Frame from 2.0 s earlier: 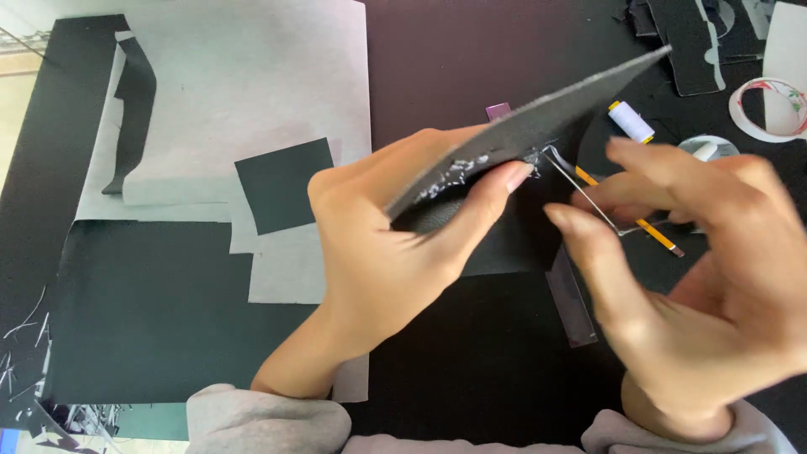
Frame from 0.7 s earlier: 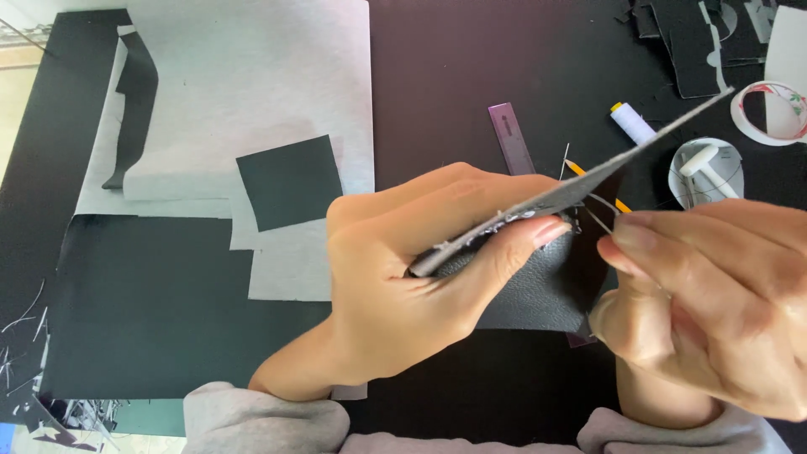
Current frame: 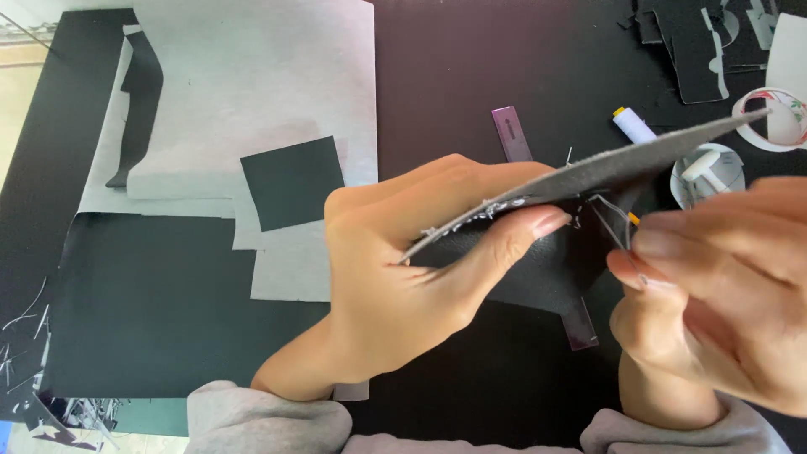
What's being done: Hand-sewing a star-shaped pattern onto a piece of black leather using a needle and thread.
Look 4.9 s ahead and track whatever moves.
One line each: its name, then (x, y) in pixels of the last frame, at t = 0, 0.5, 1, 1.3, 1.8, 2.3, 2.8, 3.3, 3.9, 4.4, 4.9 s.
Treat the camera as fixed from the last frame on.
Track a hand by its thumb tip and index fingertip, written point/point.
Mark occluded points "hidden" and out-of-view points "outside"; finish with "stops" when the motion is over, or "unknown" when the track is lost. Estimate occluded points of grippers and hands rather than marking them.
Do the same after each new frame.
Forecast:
black leather piece with stitched stars: (561, 208) (565, 215) (556, 198) (566, 215) (573, 231) (555, 231) (557, 247) (550, 218) (575, 315) (561, 308) (551, 308)
sewing needle with white thread: (610, 228) (627, 246) (590, 223) (581, 243) (579, 250) (658, 155) (698, 153) (669, 195) (622, 265) (633, 288) (631, 315)
left hand: (552, 210)/(557, 195) (563, 225)/(563, 208) (550, 211)/(533, 204) (555, 219)/(550, 203) (563, 244)/(553, 218) (558, 244)/(546, 218) (558, 250)/(564, 221) (551, 234)/(539, 228) (591, 271)/(596, 289) (560, 290)/(573, 309) (546, 294)/(572, 315)
right hand: (634, 256)/(648, 238) (662, 261)/(661, 285) outside/(711, 139) (600, 204)/(579, 219) (610, 182)/(590, 211) (726, 62)/(735, 42) (806, 58)/(796, 38) (788, 147)/(760, 122) (734, 237)/(668, 236) (710, 324)/(653, 300) (702, 335)/(651, 316)

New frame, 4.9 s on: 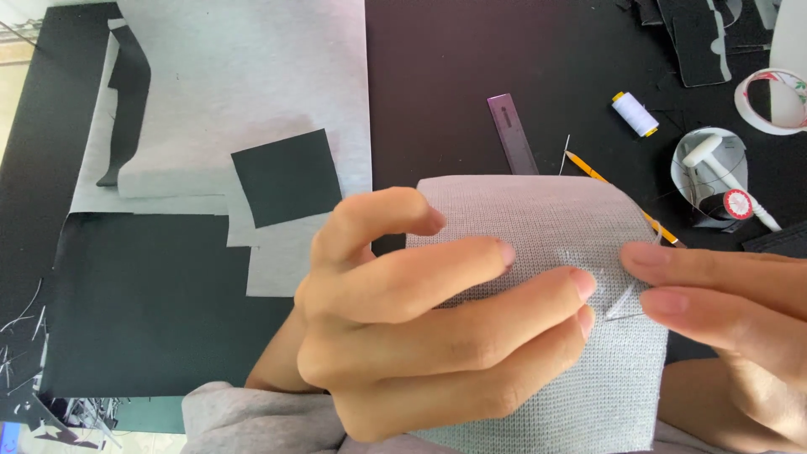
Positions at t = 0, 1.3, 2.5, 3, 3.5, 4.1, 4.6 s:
black leather piece with stitched stars: (536, 315) (535, 320) (568, 272) (560, 215) stops
sewing needle with white thread: (627, 313) (626, 314) (624, 293) (620, 281) (609, 263) (609, 269) (617, 271)
left hand: (528, 302)/(560, 320) (525, 285)/(571, 307) (589, 248)/(579, 252) (548, 223)/(547, 240) (549, 239)/(535, 246) (547, 241)/(537, 239) (544, 237)/(535, 230)
right hand: (700, 333)/(648, 314) (614, 305)/(657, 307) (658, 254)/(601, 265) (596, 208)/(564, 224) (600, 210)/(571, 247) (602, 222)/(566, 245) (612, 209)/(578, 252)

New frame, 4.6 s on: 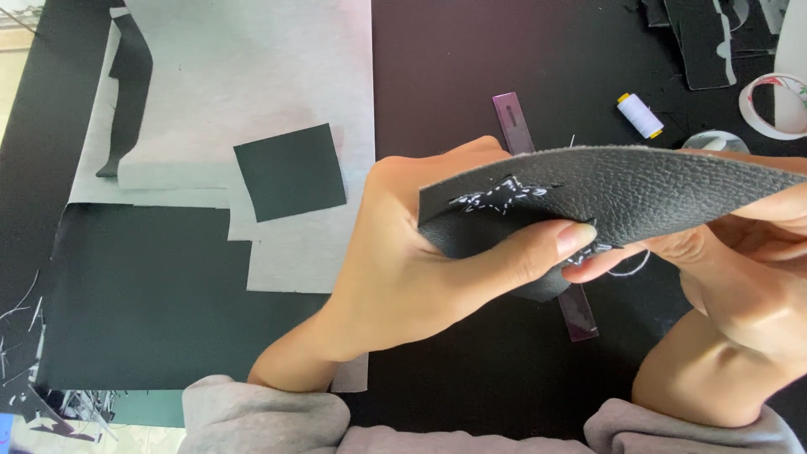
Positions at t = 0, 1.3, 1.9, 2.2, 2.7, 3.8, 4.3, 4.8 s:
black leather piece with stitched stars: (586, 208) (587, 235) (565, 202) (568, 207) (566, 199) (522, 170) (524, 170) (496, 141)
sewing needle with white thread: (634, 269) (636, 289) (587, 222) (590, 222) (588, 209) (550, 152) (557, 189) (755, 238)
left hand: (567, 232)/(557, 225) (566, 243)/(542, 260) (568, 230)/(518, 252) (578, 234)/(543, 247) (578, 221)/(566, 232) (545, 162)/(505, 193) (547, 150)/(475, 182) (511, 120)/(437, 167)
right hand: (632, 206)/(593, 249) (618, 291)/(589, 299) (633, 214)/(611, 241) (624, 197)/(619, 265) (615, 204)/(608, 165) (701, 125)/(712, 115) (589, 167)/(562, 179) outside/(774, 278)

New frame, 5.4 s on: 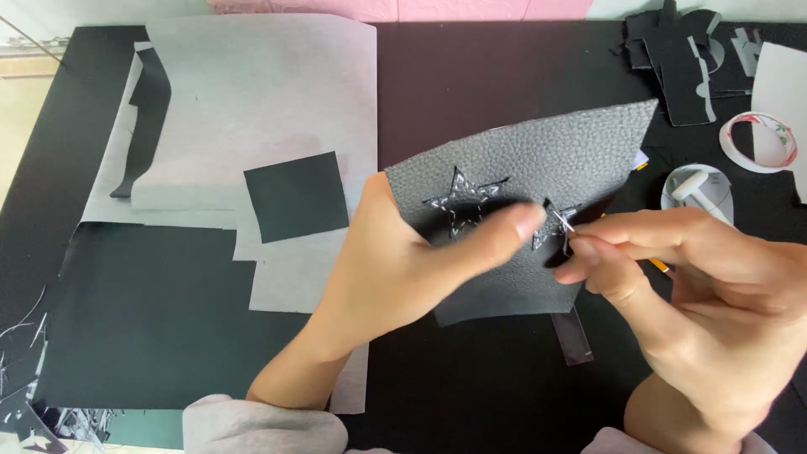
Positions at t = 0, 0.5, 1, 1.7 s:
left hand: (531, 211)/(490, 241) (535, 237)/(517, 204) (538, 236)/(517, 197) (538, 241)/(460, 272)

